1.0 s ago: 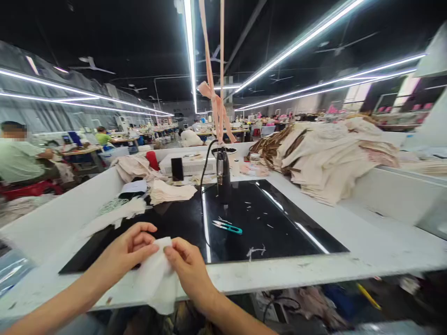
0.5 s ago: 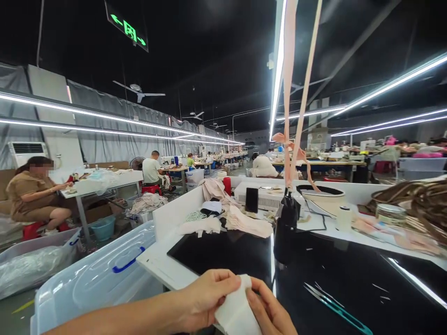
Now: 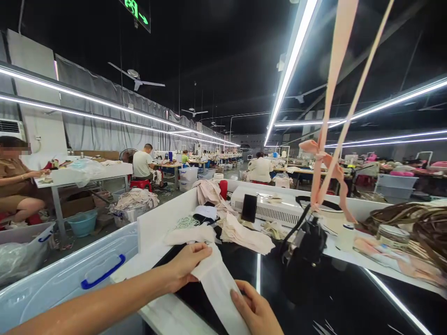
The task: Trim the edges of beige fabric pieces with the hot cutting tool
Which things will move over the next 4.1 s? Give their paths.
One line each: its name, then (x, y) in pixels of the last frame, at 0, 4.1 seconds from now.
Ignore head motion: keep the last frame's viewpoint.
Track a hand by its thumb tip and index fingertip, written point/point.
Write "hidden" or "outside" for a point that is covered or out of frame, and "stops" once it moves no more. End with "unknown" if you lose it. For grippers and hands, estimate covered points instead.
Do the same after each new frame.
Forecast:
left hand: (219, 248)/(209, 256) (204, 271)/(208, 272)
right hand: (231, 289)/(226, 292) (236, 271)/(236, 283)

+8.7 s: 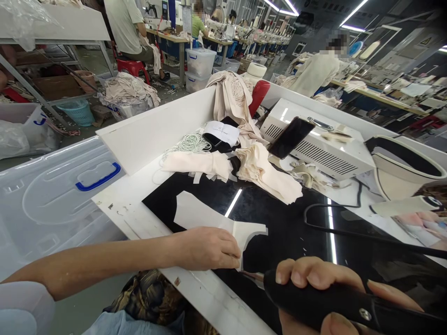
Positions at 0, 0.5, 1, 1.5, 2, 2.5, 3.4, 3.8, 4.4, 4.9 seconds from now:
beige fabric piece: (217, 226) (217, 226) (217, 225) (217, 224) (216, 223) (206, 230) (201, 222) stops
black hot cutting tool: (353, 308) (355, 307) (356, 306) (358, 305) (365, 309) outside outside outside outside outside
left hand: (235, 260)/(237, 270) (234, 259)/(238, 268) (234, 259)/(239, 270) (233, 258)/(238, 269) (234, 258)/(240, 264) (232, 274)/(241, 280) (251, 257)/(257, 259) (248, 254)/(254, 257) (251, 257)/(257, 259) (249, 257)/(259, 260)

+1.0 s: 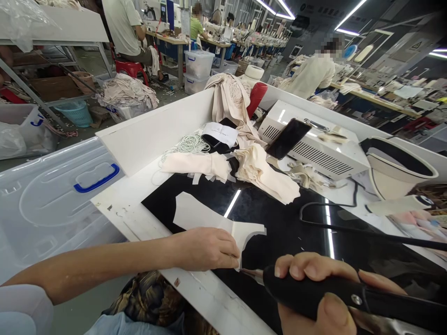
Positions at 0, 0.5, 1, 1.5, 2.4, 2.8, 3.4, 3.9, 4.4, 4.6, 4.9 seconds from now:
beige fabric piece: (217, 225) (216, 225) (215, 223) (206, 230) (200, 223) stops
black hot cutting tool: (352, 302) (354, 301) (360, 305) outside (442, 308) outside outside (446, 320) outside outside outside
left hand: (233, 260)/(238, 270) (232, 258)/(238, 269) (233, 258)/(239, 264) (232, 274)/(240, 280) (250, 257)/(256, 259) (247, 254)/(253, 257) (250, 257)/(256, 259) (248, 257)/(258, 260) (235, 252)/(241, 258) (235, 252)/(241, 258) (239, 253)/(243, 258)

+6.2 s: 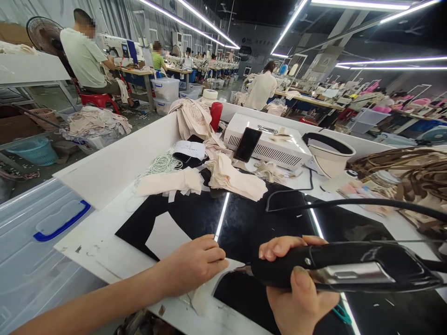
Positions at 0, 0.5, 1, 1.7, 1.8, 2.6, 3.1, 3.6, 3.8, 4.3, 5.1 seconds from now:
beige fabric piece: (180, 240) (180, 241) (183, 245) (192, 250) (192, 251) (192, 256) (192, 255) (191, 255) (192, 254) (192, 254) (191, 249)
black hot cutting tool: (342, 267) (349, 273) (351, 279) (346, 316) (344, 318) (322, 279) (320, 269) (311, 255) (305, 254) (314, 261) (325, 256)
left hand: (221, 261)/(228, 265) (220, 262)/(227, 265) (207, 268)/(225, 265) (207, 272)/(220, 276) (211, 276)/(221, 277) (226, 325)/(230, 282) (225, 325)/(228, 283) (222, 330)/(228, 284) (222, 330)/(229, 283) (222, 327)/(227, 283) (206, 285)/(223, 278)
right hand: (295, 259)/(306, 240) (301, 260)/(314, 244) (298, 264)/(312, 248) (310, 307)/(326, 282) (315, 312)/(328, 286) (290, 275)/(302, 249) (278, 262)/(288, 243) (267, 254)/(279, 232) (261, 251)/(274, 231) (269, 257)/(281, 236) (277, 251)/(290, 233)

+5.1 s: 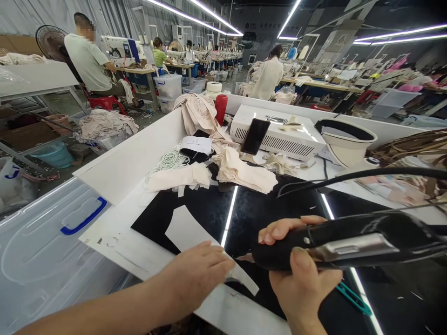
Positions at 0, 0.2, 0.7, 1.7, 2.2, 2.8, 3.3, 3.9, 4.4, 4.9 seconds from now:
beige fabric piece: (203, 241) (209, 250) (234, 261) (234, 249) (232, 252) (232, 255) (233, 254) (233, 256) (237, 270) (234, 268)
black hot cutting tool: (342, 244) (353, 261) (400, 310) (392, 305) (378, 315) (358, 293) (346, 286) (337, 272) (345, 286) (340, 284)
left hand: (218, 274)/(235, 267) (200, 258)/(223, 258) (223, 263)/(222, 254) (243, 279)/(251, 279) (241, 287)/(249, 288) (235, 286)/(248, 286) (235, 284)/(248, 285) (240, 303)/(250, 287) (235, 293)/(235, 270) (230, 287)/(238, 275)
right hand: (290, 240)/(303, 222) (320, 260)/(327, 234) (371, 308)/(362, 265) (350, 299)/(352, 264) (357, 329)/(355, 275) (354, 311)/(352, 262) (326, 288)/(336, 253) (312, 269)/(325, 245) (323, 288)/(330, 252) (324, 291)/(329, 253)

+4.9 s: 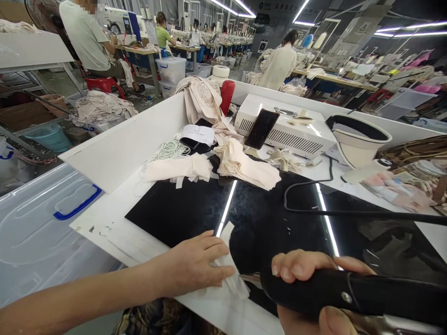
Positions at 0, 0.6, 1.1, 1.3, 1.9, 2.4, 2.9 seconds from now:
beige fabric piece: (230, 263) (230, 264) (231, 267) (230, 269) (221, 272) stops
black hot cutting tool: (354, 300) (341, 283) (334, 269) (340, 273) (353, 274) (357, 273) (337, 256)
left hand: (224, 282)/(233, 271) (224, 282)/(232, 270) (224, 287)/(232, 271) (225, 281)/(229, 264) (219, 253)/(226, 251) (213, 256)/(219, 254) (211, 256)/(221, 255)
right hand: (336, 307)/(341, 262) (323, 285)/(335, 250) (297, 258)/(316, 239) (301, 264)/(318, 239) (295, 263)/(310, 239) (296, 262)/(309, 237) (281, 242)/(297, 226)

